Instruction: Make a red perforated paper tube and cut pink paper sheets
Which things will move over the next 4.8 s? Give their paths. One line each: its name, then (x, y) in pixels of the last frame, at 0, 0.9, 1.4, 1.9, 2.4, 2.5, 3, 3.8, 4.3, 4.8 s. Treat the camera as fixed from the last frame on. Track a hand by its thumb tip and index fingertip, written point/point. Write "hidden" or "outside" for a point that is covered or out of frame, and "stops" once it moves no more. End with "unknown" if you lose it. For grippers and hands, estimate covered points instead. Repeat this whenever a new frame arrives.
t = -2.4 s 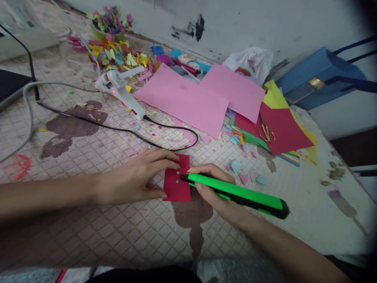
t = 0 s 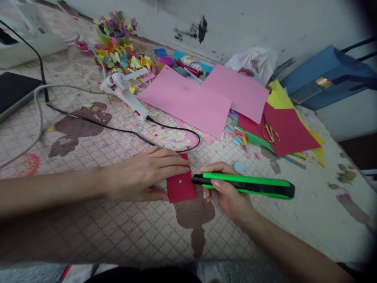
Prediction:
green utility knife: (244, 184) (243, 205) (236, 196) (234, 195) (233, 196) (233, 196) (236, 187) (232, 193) (232, 197) (233, 192)
red paper strip with holes: (180, 178) (170, 177) (169, 178) stops
left hand: (170, 196)/(193, 175) (171, 194)/(182, 171) (168, 193)/(182, 175) (168, 193)/(181, 177) stops
right hand: (211, 180)/(204, 173) (199, 192)/(193, 184) (198, 189)/(189, 182) (197, 191)/(187, 183) (196, 192)/(186, 183) (196, 191)/(187, 184) (200, 187)/(191, 181) (198, 191)/(186, 185) (197, 195)/(184, 188) (198, 192)/(187, 186)

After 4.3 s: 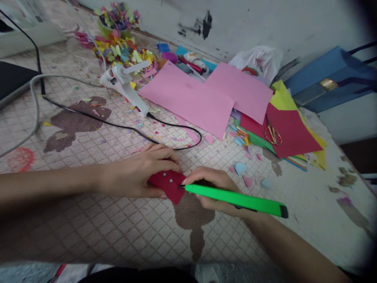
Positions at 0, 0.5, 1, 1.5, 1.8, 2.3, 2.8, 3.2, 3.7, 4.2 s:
green utility knife: (234, 199) (235, 194) (234, 196) (234, 212) (237, 193) (234, 201) (236, 195) (235, 198) (233, 203) (237, 201)

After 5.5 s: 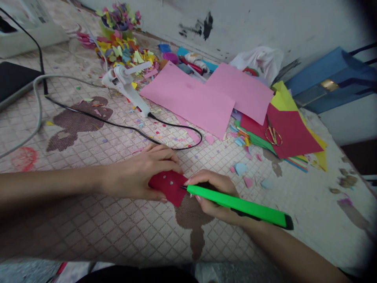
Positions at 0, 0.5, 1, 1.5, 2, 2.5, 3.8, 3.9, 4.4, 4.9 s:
green utility knife: (237, 205) (236, 213) (241, 208) (238, 230) (244, 207) (241, 212) (250, 206) (250, 206) (240, 212) (236, 213)
red paper strip with holes: (168, 181) (168, 183) (167, 186) (167, 186) (167, 185) (167, 186) (166, 195) (165, 195) (165, 197) (165, 199)
left hand: (168, 196)/(182, 178) (168, 198)/(182, 178) (170, 204)/(181, 179) (170, 202)/(181, 179) (172, 199)/(180, 175) (170, 194)/(179, 176) stops
right hand: (198, 196)/(188, 188) (197, 197)/(187, 192) (199, 193)/(190, 189) (195, 202)/(185, 194) (199, 191)/(193, 182) (198, 194)/(192, 183) (205, 189)/(199, 181) (206, 189)/(200, 182) (197, 193)/(189, 184) (197, 194)/(187, 186)

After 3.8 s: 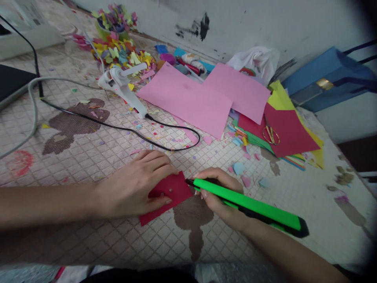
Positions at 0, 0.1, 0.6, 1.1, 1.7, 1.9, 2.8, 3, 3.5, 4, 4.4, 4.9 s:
green utility knife: (247, 205) (247, 205) (237, 212) (234, 212) (236, 209) (237, 209) (246, 208) (245, 211) (240, 204) (242, 197) (235, 210) (229, 211)
red paper strip with holes: (164, 196) (164, 196) (163, 198) (163, 200) (163, 200) (164, 201) (163, 203) (162, 204) (160, 205) (170, 212) stops
left hand: (169, 194)/(177, 177) (169, 194)/(176, 177) (170, 193)/(178, 176) (169, 196)/(179, 178) (169, 195)/(179, 178) (169, 196)/(179, 179) (147, 224)/(187, 183) (156, 221)/(184, 179) (145, 189)/(174, 180) (159, 201)/(180, 171) (158, 202)/(177, 177) (159, 201)/(176, 181)
right hand: (203, 189)/(196, 182) (203, 190)/(197, 182) (195, 193)/(187, 184) (195, 194)/(185, 186) (196, 194)/(188, 185) (196, 193)/(188, 185) (201, 190)/(194, 183) (200, 194)/(193, 185) (198, 196)/(189, 190) (199, 188)/(193, 181) (192, 196)/(183, 187) (189, 196)/(179, 186)

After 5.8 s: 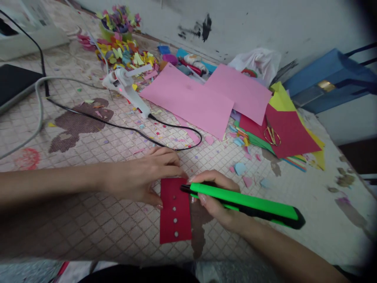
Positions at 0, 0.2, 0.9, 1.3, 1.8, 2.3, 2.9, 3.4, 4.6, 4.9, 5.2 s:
green utility knife: (244, 203) (245, 203) (231, 214) (228, 212) (239, 216) (231, 213) (229, 215) (244, 217) (236, 213) stops
red paper strip with holes: (175, 209) (175, 210) (180, 206) (181, 205) (182, 204) (184, 200) (183, 200) (187, 196) (188, 193) stops
left hand: (165, 203)/(184, 184) (166, 210)/(186, 189) (167, 202)/(183, 184) (169, 205)/(182, 183) (170, 206)/(183, 181) (176, 208)/(183, 179) (175, 205)/(183, 179) (177, 204)/(181, 176) (176, 207)/(183, 177) (172, 201)/(183, 180) (172, 199)/(183, 179)
right hand: (200, 191)/(194, 186) (200, 193)/(195, 188) (191, 196)/(182, 187) (189, 194)/(180, 186) (194, 194)/(186, 185) (190, 194)/(183, 185) (188, 194)/(181, 187) (196, 194)/(190, 183) (193, 194)/(186, 184) (193, 194)/(186, 186) (191, 194)/(185, 188)

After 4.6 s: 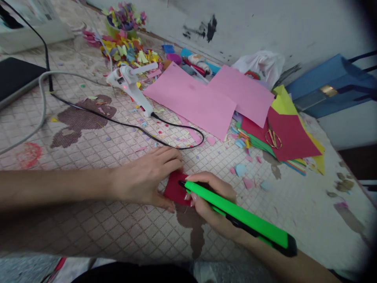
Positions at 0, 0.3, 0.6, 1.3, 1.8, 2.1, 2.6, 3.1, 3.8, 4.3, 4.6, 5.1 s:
green utility knife: (237, 215) (236, 214) (235, 216) (240, 214) (241, 215) (244, 214) (238, 215) (246, 197) (252, 167) (251, 171) (265, 164) (226, 191)
red paper strip with holes: (189, 193) (189, 191) (189, 191) (189, 186) (189, 185) (188, 183) (187, 182) (186, 181) (188, 182) stops
left hand: (176, 207)/(184, 177) (173, 200)/(184, 179) (173, 199)/(184, 179) (177, 211)/(185, 170) (174, 198)/(179, 178) (176, 199)/(176, 178) (176, 197)/(178, 176) (176, 195)/(182, 174) (173, 193)/(181, 178) (172, 182)/(185, 177) (171, 181)/(184, 178) (171, 180)/(182, 173)
right hand: (194, 195)/(188, 184) (194, 194)/(187, 186) (192, 194)/(186, 187) (194, 193)/(190, 183) (194, 196)/(190, 184) (196, 195)/(191, 187) (194, 195)/(187, 188) (203, 185)/(199, 177) (231, 155)/(223, 140) (232, 160)/(218, 143) (253, 153)/(229, 142) (203, 197)/(205, 183)

